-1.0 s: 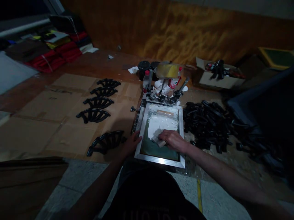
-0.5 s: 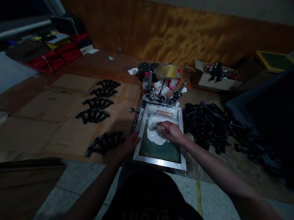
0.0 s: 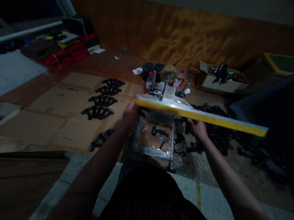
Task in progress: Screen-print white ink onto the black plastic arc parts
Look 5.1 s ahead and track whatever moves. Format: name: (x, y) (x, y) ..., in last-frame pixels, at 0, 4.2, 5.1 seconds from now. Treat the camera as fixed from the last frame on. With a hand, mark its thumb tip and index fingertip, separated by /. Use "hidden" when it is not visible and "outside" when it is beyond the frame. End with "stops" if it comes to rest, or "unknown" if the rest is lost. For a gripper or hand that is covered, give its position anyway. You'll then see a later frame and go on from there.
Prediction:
aluminium screen-printing frame: (184, 111) (184, 110) (164, 134)
left hand: (139, 96)/(146, 98) (148, 95)/(150, 97) (143, 126)/(144, 121)

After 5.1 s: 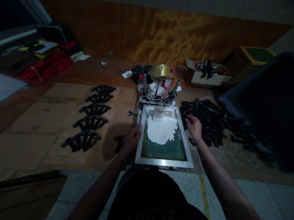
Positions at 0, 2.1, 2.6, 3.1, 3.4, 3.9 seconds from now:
aluminium screen-printing frame: (162, 134) (177, 110) (177, 110) (165, 133) (161, 134) (161, 134)
small ink-covered squeegee: (159, 114) (159, 114) (159, 114) (159, 114) (158, 118) (155, 134)
black plastic arc part: hidden (173, 130) (158, 130) hidden hidden hidden
right hand: (183, 119)/(183, 114) (169, 133)/(171, 133) (165, 133)/(161, 129) (183, 122)/(180, 120) (159, 122)/(158, 119) (160, 137)/(156, 136)

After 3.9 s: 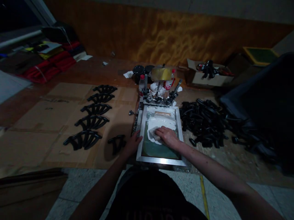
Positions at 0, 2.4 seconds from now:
small ink-covered squeegee: (155, 134) (162, 110)
left hand: (142, 136)/(141, 131) (138, 123)/(142, 124)
right hand: (161, 137)/(157, 136) (182, 124)/(179, 122)

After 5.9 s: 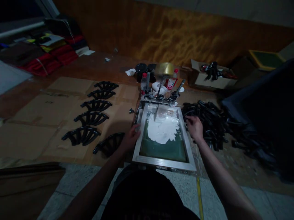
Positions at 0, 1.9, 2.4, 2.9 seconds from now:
aluminium screen-printing frame: (163, 134) (174, 103) stops
bunch of black plastic arc parts: (109, 144) (109, 144) (102, 147) (105, 143)
right hand: (182, 120)/(179, 116) (159, 133)/(159, 131) (116, 142)/(119, 140) (117, 143)/(119, 142)

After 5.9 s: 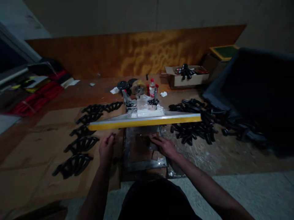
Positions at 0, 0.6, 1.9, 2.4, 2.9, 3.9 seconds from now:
aluminium screen-printing frame: (146, 119) (147, 143) hidden (140, 120) (140, 120) (147, 143)
black plastic arc part: (150, 140) hidden hidden (145, 141) (108, 146) (106, 150)
left hand: (112, 136)/(113, 135) (121, 142)/(125, 140) unknown
right hand: (159, 143)/(152, 139) (169, 126)/(167, 124) (152, 114)/(151, 109) (149, 142)/(150, 140) (184, 137)/(183, 136) (165, 121)/(166, 117)

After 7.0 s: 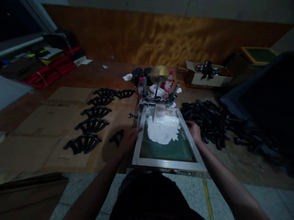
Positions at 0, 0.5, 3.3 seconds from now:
aluminium screen-printing frame: (165, 136) (160, 137) (170, 130)
small ink-covered squeegee: (160, 112) (154, 138) (159, 106)
left hand: (138, 129)/(142, 127) (142, 138)/(141, 132) (137, 123)/(143, 125)
right hand: (183, 123)/(179, 123) (161, 140)/(157, 139) (185, 123)/(181, 124)

